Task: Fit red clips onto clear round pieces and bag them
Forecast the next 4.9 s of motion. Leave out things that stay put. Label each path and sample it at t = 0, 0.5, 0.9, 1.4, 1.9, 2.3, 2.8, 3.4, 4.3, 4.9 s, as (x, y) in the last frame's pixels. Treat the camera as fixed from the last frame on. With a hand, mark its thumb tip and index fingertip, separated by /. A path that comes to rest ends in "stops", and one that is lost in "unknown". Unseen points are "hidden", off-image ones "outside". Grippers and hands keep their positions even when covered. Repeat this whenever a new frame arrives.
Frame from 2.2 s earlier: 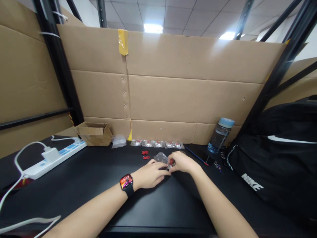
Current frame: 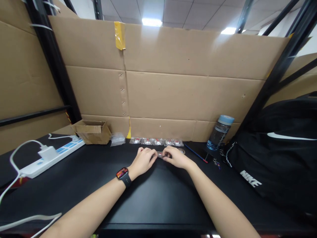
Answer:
clear plastic packet: (160, 155) (160, 155) (161, 159) (160, 159) (159, 152) (158, 149) (165, 142) (177, 145) (172, 139) (165, 145)
clear round pieces with red clips: (162, 156) (161, 156) (162, 159) (161, 158) (160, 151) (159, 148) (165, 142) (177, 145) (172, 139) (165, 145)
left hand: (157, 156)/(157, 158) (155, 156)/(156, 150) (158, 161)/(159, 160) (156, 158)/(156, 160) (155, 151)/(155, 154) (154, 151)/(154, 154) (152, 153)/(153, 150) (147, 156)/(149, 155) stops
right hand: (165, 159)/(164, 157) (167, 157)/(163, 148) (163, 162)/(161, 159) (164, 156)/(161, 152) (163, 152)/(161, 146) (163, 149)/(163, 144) (169, 143)/(170, 143) (181, 146)/(180, 144) (174, 140)/(173, 139) (166, 148)/(165, 141)

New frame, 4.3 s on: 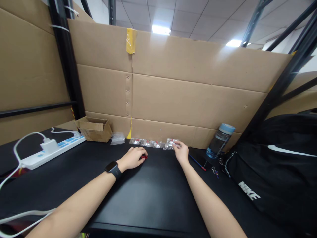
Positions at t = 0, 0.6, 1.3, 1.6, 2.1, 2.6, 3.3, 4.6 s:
clear plastic packet: (171, 143) (164, 149) stops
clear round pieces with red clips: (172, 143) (165, 149) stops
clear round piece: hidden hidden (180, 156) (181, 154) (175, 152) (172, 154) (159, 153) (157, 153)
small red clip: hidden hidden hidden hidden (147, 151) (146, 156) (152, 153) (153, 153)
left hand: (145, 158)/(147, 157) (145, 158)/(147, 157) (146, 156)/(146, 158) (146, 155)/(146, 157) (146, 153)/(147, 155) (147, 157)/(149, 157) (154, 152)/(151, 151) (155, 154)/(156, 155)
right hand: (174, 145)/(173, 143) (165, 152)/(165, 145) (180, 160)/(179, 157) (179, 158)/(178, 154) (171, 155)/(171, 149) (168, 158)/(168, 153) (159, 155)/(159, 147) (155, 156)/(156, 149)

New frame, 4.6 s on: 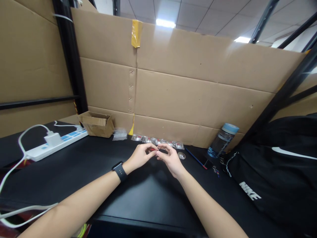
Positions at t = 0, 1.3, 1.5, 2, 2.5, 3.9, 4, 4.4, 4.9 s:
clear round piece: (159, 150) (159, 150) (159, 150) (159, 149) (159, 151) (159, 165) stops
small red clip: (156, 150) (156, 151) (157, 150) (156, 150) (157, 151) (161, 164) stops
clear round piece: hidden hidden hidden hidden hidden (180, 154) (181, 154) (180, 152) (169, 152)
left hand: (157, 151)/(158, 152) (157, 150)/(157, 153) (157, 151)/(158, 153) (156, 151)/(157, 151) (156, 150)/(156, 151) (150, 158)/(150, 159) (150, 158)/(149, 160) (151, 154)/(149, 156) (151, 155)/(150, 154)
right hand: (158, 153)/(159, 146) (157, 155)/(160, 149) (157, 153)/(159, 152) (157, 153)/(158, 150) (158, 151)/(156, 150) (180, 156)/(175, 152) (181, 157)/(177, 154) (179, 155)/(177, 153) (166, 155)/(163, 149)

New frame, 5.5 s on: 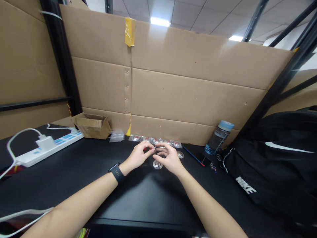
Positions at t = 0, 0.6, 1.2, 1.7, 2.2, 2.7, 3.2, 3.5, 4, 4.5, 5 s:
clear round piece: (159, 150) (158, 150) (158, 151) (159, 154) (162, 154) (168, 157) stops
small red clip: (153, 149) (154, 150) (156, 152) (158, 154) (165, 153) (167, 154) (169, 154) stops
clear plastic packet: hidden hidden hidden hidden hidden (117, 135) (117, 135) (117, 135) (117, 136) (120, 138) (144, 138)
left hand: (154, 150)/(154, 151) (154, 150)/(154, 151) (155, 152)/(156, 154) (157, 157)/(157, 153) (146, 150)/(147, 143) (150, 156)/(151, 152) (134, 144)/(136, 138) (129, 145)/(131, 143) (122, 142)/(129, 136) (119, 140)/(120, 137) (143, 141)/(144, 136)
right hand: (154, 157)/(156, 146) (156, 153)/(157, 152) (157, 153)/(156, 155) (158, 156)/(158, 157) (166, 151)/(166, 153) (171, 155)/(172, 157) (170, 158)/(166, 156) stops

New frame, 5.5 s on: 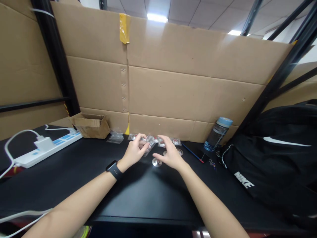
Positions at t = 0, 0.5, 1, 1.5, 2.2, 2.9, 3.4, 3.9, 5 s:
clear round piece: (157, 162) (157, 162) (157, 162) (157, 162) (155, 162) (151, 146) (152, 148) (161, 142) (166, 156)
clear round piece: (165, 153) (166, 154) (166, 154) (166, 154) (167, 156) (158, 145) (155, 148) (161, 142) (167, 155)
small red clip: hidden hidden hidden (168, 154) (164, 149) (159, 144) (160, 142) (161, 141) (167, 154)
clear plastic packet: (148, 144) (152, 143) (152, 142) (146, 151) (147, 154) (147, 154) (147, 154) (145, 148) (155, 154)
left hand: (149, 143)/(148, 140) (153, 147)/(149, 138) (153, 145)/(152, 139) (143, 149)/(143, 138) (156, 161)/(157, 163) (150, 144)/(152, 143) (152, 145)/(152, 141) (147, 155)/(147, 157) (157, 169)/(162, 162)
right hand: (156, 154)/(157, 137) (160, 146)/(159, 146) (155, 151)/(150, 147) (168, 158)/(164, 156) (170, 154)/(168, 154) (159, 143)/(159, 146) (156, 146)/(155, 140) (164, 141)/(164, 137) (164, 163)/(161, 155)

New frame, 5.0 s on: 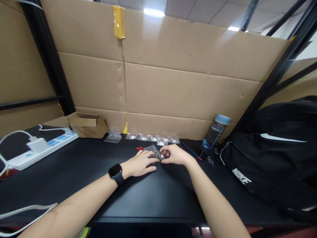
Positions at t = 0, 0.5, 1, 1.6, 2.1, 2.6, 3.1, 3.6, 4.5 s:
left hand: (156, 168)/(160, 161) (155, 168)/(161, 163) (154, 165)/(159, 159) (157, 168)/(161, 160) (156, 155)/(155, 157) (155, 158)/(155, 160) (156, 163)/(155, 164) (155, 164)/(157, 164) (157, 172)/(162, 164)
right hand: (163, 162)/(160, 153) (165, 166)/(163, 160) (163, 161)/(163, 155) (165, 156)/(164, 151) (165, 154)/(165, 150) (166, 154)/(165, 150) (165, 155)/(165, 150) (165, 156)/(164, 151) (164, 164)/(164, 160)

